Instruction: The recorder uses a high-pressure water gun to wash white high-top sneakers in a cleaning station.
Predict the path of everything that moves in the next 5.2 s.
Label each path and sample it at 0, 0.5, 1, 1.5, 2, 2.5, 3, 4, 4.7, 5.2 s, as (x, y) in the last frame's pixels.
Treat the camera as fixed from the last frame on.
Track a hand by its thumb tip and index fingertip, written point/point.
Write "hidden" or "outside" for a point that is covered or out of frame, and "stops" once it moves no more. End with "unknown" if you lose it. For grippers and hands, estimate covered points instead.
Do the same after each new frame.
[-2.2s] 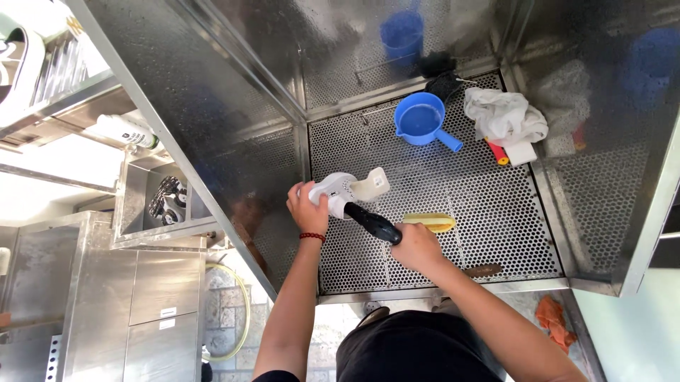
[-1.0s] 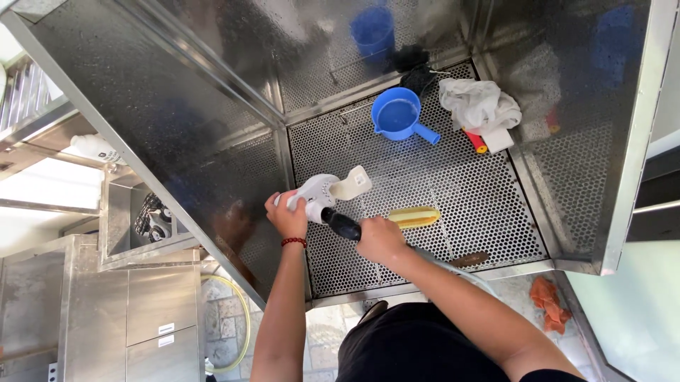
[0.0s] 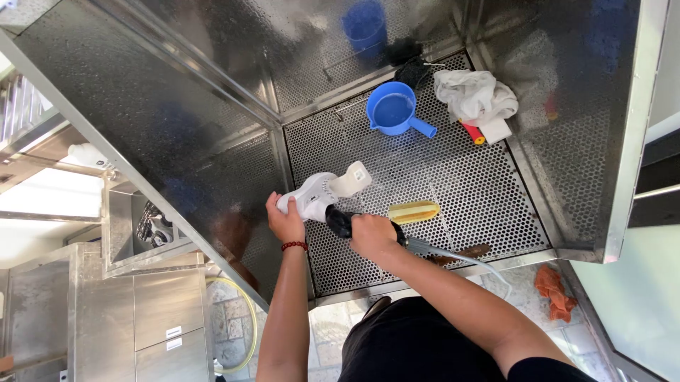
white high-top sneaker: (316, 196) (312, 195) (310, 197) (322, 199) (318, 203) (297, 186) (297, 184) (291, 176) (300, 162) (326, 190)
black high-pressure water gun: (342, 223) (349, 225) (354, 227) (362, 221) (366, 226) (352, 223) (349, 202) (354, 211) (375, 218) (376, 234)
left hand: (290, 198)/(274, 192) (283, 198)/(284, 196) (289, 196)/(270, 198) (306, 199)/(297, 197) (308, 211)/(313, 204) (289, 211)/(289, 187) (292, 212)/(285, 186) (278, 209)/(280, 176) (289, 192)/(286, 162) (315, 216)/(313, 196)
right hand: (358, 239)/(360, 231) (370, 241)/(369, 235) (377, 245)/(378, 241) (380, 237)/(378, 231) (384, 241)/(383, 236) (368, 242)/(368, 231) (369, 222)/(370, 213) (375, 236)/(376, 226) (399, 243)/(398, 235) (392, 260)/(392, 251)

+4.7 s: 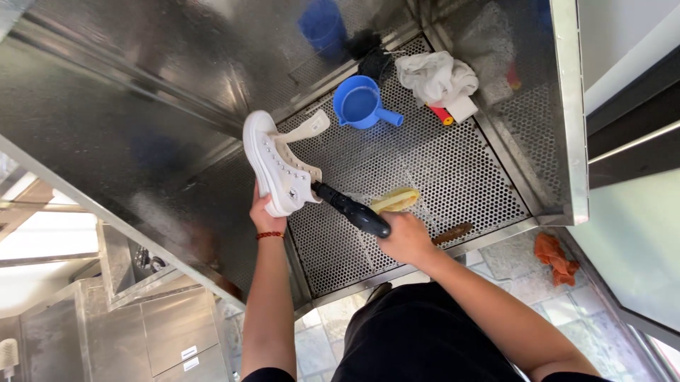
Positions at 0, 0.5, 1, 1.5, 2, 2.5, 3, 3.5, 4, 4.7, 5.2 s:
white high-top sneaker: (277, 168) (311, 190) (310, 193) (315, 195) (324, 197) (285, 162) (253, 137) (274, 143) (262, 149) (238, 112) (262, 162)
black high-pressure water gun: (356, 212) (363, 227) (362, 228) (379, 234) (388, 226) (377, 222) (379, 229) (404, 229) (390, 234) (472, 168) (439, 151)
left hand: (270, 198)/(264, 169) (304, 218)/(299, 199) (319, 213)/(304, 197) (324, 213)/(295, 197) (324, 212)/(308, 206) (277, 175)/(264, 172) (246, 154)/(237, 148) (258, 163)/(277, 153) (254, 168)/(263, 159) (251, 149)/(217, 135) (247, 185)/(248, 175)
right hand: (382, 234)/(380, 226) (382, 251)/(382, 242) (385, 250)/(382, 244) (404, 257)/(403, 249) (411, 249)/(411, 243) (404, 249)/(407, 240) (410, 261)/(412, 248) (428, 263)/(433, 250) (417, 268)/(420, 250) (474, 193)/(492, 192) (449, 154)/(477, 133)

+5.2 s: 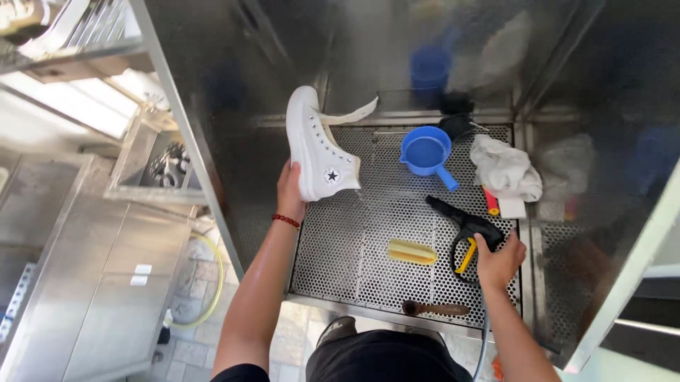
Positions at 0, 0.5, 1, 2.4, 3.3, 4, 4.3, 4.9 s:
white high-top sneaker: (319, 149) (321, 187) (272, 188) (122, 137) (245, 161) (227, 152) (211, 151) (207, 151)
left hand: (296, 161)/(300, 152) (301, 201)/(330, 195) (253, 196)/(285, 194) (129, 159)/(117, 155) (241, 170)/(243, 171) (223, 164)/(221, 166) (205, 155)/(206, 157) (209, 169)/(198, 163)
right hand: (478, 236)/(512, 232) (401, 233)/(407, 217) (294, 203)/(285, 182) (197, 159)/(203, 158) (224, 134)/(235, 135) (239, 127)/(238, 132) (248, 139)/(238, 138) (250, 133)/(247, 139)

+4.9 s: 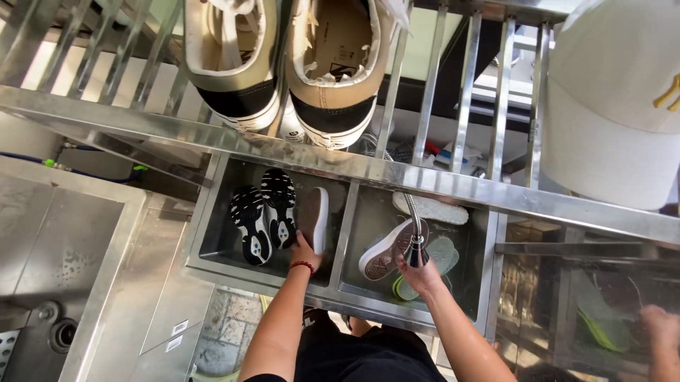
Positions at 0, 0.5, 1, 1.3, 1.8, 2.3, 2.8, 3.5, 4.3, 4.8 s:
white high-top sneaker: (314, 220) (318, 234) (320, 225) (322, 220) (326, 220) (322, 218) (329, 224) (325, 233) (333, 228) (339, 237)
left hand: (324, 254)/(295, 230) (324, 247)/(299, 242) (319, 239)/(312, 228) (321, 243)/(309, 220) (326, 243)/(310, 219) (328, 236)/(310, 232) (327, 225)/(313, 238) (322, 218)/(308, 229) (331, 228)/(317, 218) (329, 229)/(324, 234)
right hand: (414, 243)/(411, 251) (403, 264)/(399, 261) (417, 281)/(419, 277) (423, 262)/(424, 268) (433, 253)/(427, 272) (431, 262)/(413, 269) (419, 274)/(414, 270) (411, 264)/(414, 272) (382, 180)/(386, 179) (332, 240)/(332, 242)

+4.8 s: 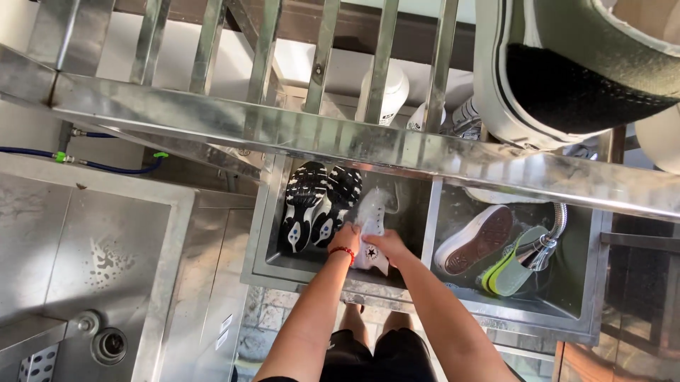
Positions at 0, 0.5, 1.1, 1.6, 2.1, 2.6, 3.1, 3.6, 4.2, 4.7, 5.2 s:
white high-top sneaker: (371, 230) (378, 224) (375, 230) (379, 232) (377, 238) (379, 241) (380, 234) (376, 231) (371, 234) (381, 247) (376, 244)
left hand: (359, 223)/(352, 227) (360, 234)/(357, 221) (362, 236)/(360, 231) (368, 240)/(365, 230) (369, 219)/(369, 204) (383, 199)/(375, 203) (387, 189)/(384, 192) (372, 186)/(375, 191) (370, 186)/(375, 195) (375, 238)/(373, 241) (381, 215)/(377, 213)
right hand: (364, 236)/(363, 236) (366, 249)/(366, 246) (376, 235)/(394, 221) (381, 233)/(384, 230) (386, 229)/(407, 208) (366, 242)/(391, 215) (375, 254)/(374, 238) (376, 253)/(379, 233) (378, 250)/(378, 234) (380, 205)/(392, 209) (386, 229)/(393, 241)

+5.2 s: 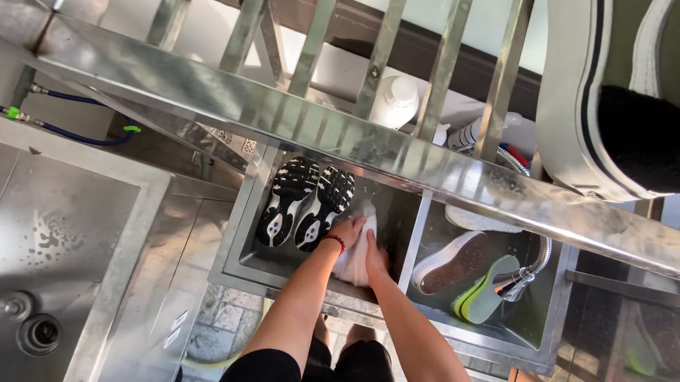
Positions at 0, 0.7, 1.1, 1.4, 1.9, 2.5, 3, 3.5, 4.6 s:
left hand: (364, 217)/(359, 214) (344, 221)/(344, 223) (345, 203)/(348, 216) (346, 233)/(337, 221) (359, 227)/(356, 233) (354, 220)/(360, 222) (352, 234)/(354, 231) (354, 260)/(350, 249) (348, 248)/(335, 237)
right hand: (369, 232)/(375, 243) (367, 242)/(368, 228) (391, 246)/(374, 242) (393, 249)/(378, 239) (371, 243)/(375, 236) (366, 246)/(366, 245) (370, 245)/(366, 249) (370, 246)/(362, 251) (360, 244)/(369, 244)

